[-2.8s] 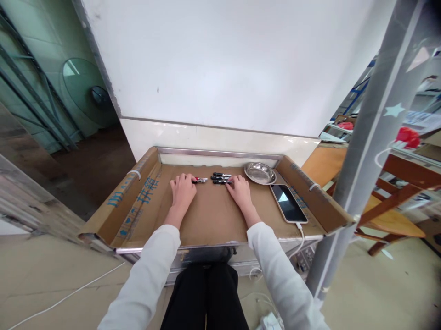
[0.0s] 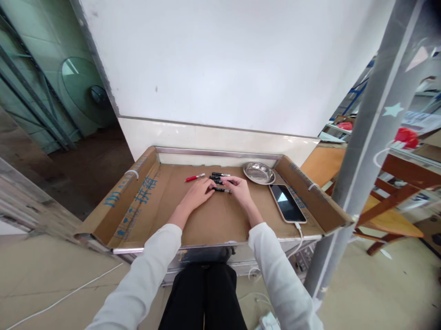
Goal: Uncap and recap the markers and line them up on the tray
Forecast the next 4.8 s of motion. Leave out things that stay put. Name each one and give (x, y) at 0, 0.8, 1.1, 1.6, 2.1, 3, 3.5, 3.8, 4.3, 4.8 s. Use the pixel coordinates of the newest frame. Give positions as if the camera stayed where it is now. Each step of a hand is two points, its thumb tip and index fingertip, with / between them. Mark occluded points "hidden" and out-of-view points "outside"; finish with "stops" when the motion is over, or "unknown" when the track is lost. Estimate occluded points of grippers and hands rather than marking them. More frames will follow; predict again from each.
red marker: (195, 178) (195, 178) (195, 178) (195, 178) (196, 177) (220, 183) (221, 182) (218, 185) (218, 190) (220, 191)
left hand: (213, 190)/(216, 189) (218, 192)/(218, 190) (217, 191)/(219, 191) (214, 185)/(213, 184) (192, 172)/(190, 176) (216, 184)/(216, 176) (211, 182)/(212, 178) (211, 183)/(212, 181) (211, 192)/(215, 192) (218, 195)/(221, 191)
right hand: (224, 182)/(222, 179) (222, 191)/(220, 189) (225, 188)/(222, 187) (226, 184)/(224, 184) (225, 185)/(223, 185) (224, 181)/(222, 178) (226, 179)/(224, 178) (229, 180)/(230, 177) (220, 192)/(216, 180) (227, 192)/(229, 190)

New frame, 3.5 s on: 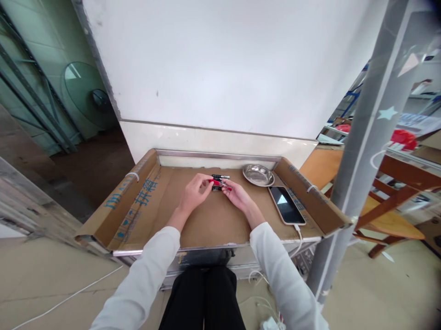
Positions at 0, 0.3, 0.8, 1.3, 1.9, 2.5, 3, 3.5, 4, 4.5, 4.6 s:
red marker: (220, 184) (218, 187) (218, 192) stops
left hand: (211, 184)/(212, 180) (210, 185)/(211, 183) (211, 194)/(215, 194) (217, 197)/(220, 193) (218, 196)/(219, 195) (216, 193)/(217, 194) (197, 187)/(203, 182) (198, 188)/(201, 183) (198, 188)/(201, 183) (214, 194)/(217, 194) (214, 195)/(216, 195)
right hand: (225, 181)/(223, 180) (229, 182)/(229, 179) (220, 194)/(216, 182) (226, 194)/(228, 192) (228, 194)/(226, 194) (228, 193)/(227, 193) (240, 193)/(235, 188) (240, 193)/(236, 189) (240, 193)/(236, 189) (232, 191)/(226, 191) (230, 193)/(225, 192)

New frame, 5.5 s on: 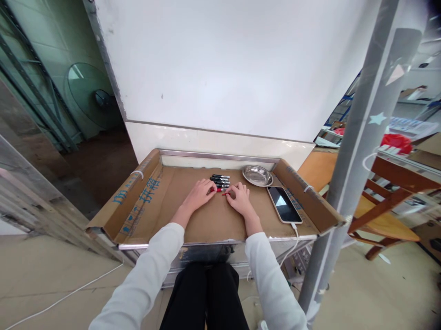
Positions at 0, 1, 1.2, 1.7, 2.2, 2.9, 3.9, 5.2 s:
red marker: (220, 191) (219, 190) (219, 190) (220, 190) (220, 190) (213, 186) (191, 183) (190, 189)
left hand: (215, 191)/(215, 192) (208, 188)/(214, 187) (212, 188)/(216, 183) (216, 189)/(219, 187) (219, 195)/(222, 192) (215, 188)/(218, 184) (206, 185)/(210, 183) (216, 192)/(218, 188)
right hand: (229, 195)/(227, 193) (231, 186)/(229, 185) (226, 187)/(224, 186) (220, 191)/(217, 190) (234, 184)/(231, 184) (227, 186)/(225, 186) (231, 191)/(226, 190) (220, 195)/(216, 191)

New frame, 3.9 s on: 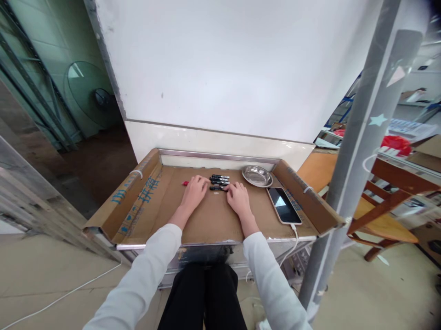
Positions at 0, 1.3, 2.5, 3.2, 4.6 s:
black marker: (219, 188) (217, 188) (216, 191) (195, 190) (190, 182)
left hand: (206, 185)/(210, 183) (216, 192)/(218, 188) (214, 194)/(220, 189) (197, 193)/(198, 190) (214, 186)/(216, 184)
right hand: (230, 191)/(226, 191) (219, 195)/(216, 192) (231, 187)/(226, 186) (228, 193)/(222, 181) (228, 189)/(227, 186)

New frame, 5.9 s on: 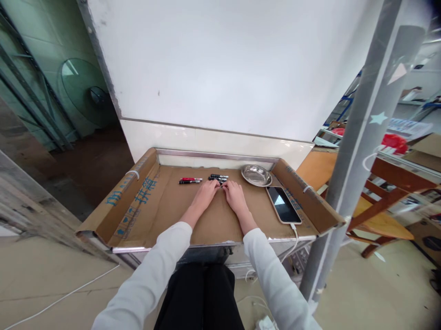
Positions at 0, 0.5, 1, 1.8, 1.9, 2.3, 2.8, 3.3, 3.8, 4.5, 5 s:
black marker: (220, 185) (219, 184) (216, 193) (202, 185) (199, 186) (189, 186) stops
left hand: (218, 188)/(220, 188) (219, 186)/(222, 183) (222, 192)/(221, 191) (208, 186)/(206, 184) (205, 187)/(204, 185) (197, 188)/(198, 184) (209, 189)/(213, 185) (217, 187)/(220, 182) (218, 187)/(220, 187) (223, 184)/(224, 182) (221, 181)/(222, 179)
right hand: (225, 187)/(223, 187) (225, 187)/(222, 186) (233, 186)/(231, 185) (231, 191)/(226, 183) (232, 190)/(227, 182) (232, 191)/(227, 185) (231, 189)/(227, 186) (230, 188)/(228, 186) (228, 187)/(226, 187) (233, 182)/(229, 180) (227, 185)/(223, 183)

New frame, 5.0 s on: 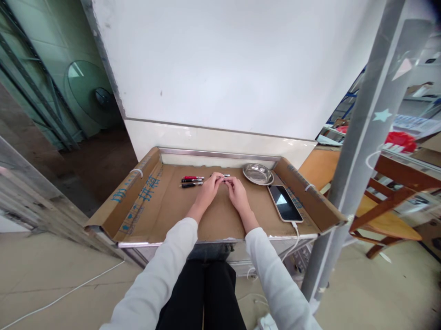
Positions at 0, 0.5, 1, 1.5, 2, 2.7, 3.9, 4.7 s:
black marker: (223, 179) (220, 179) (219, 187) (217, 182) (213, 181) (188, 189) stops
left hand: (222, 180)/(224, 178) (220, 181)/(224, 176) (225, 188)/(222, 184) (220, 183)/(220, 181) (218, 184)/(218, 181) (196, 192)/(198, 186) (216, 181)/(219, 181) (215, 184)/(214, 184)
right hand: (228, 183)/(224, 181) (227, 185)/(226, 183) (234, 185)/(231, 183) (230, 185)/(227, 183) (221, 189)/(228, 171) (228, 187)/(227, 179) (226, 183)/(225, 184) (227, 183)/(227, 184)

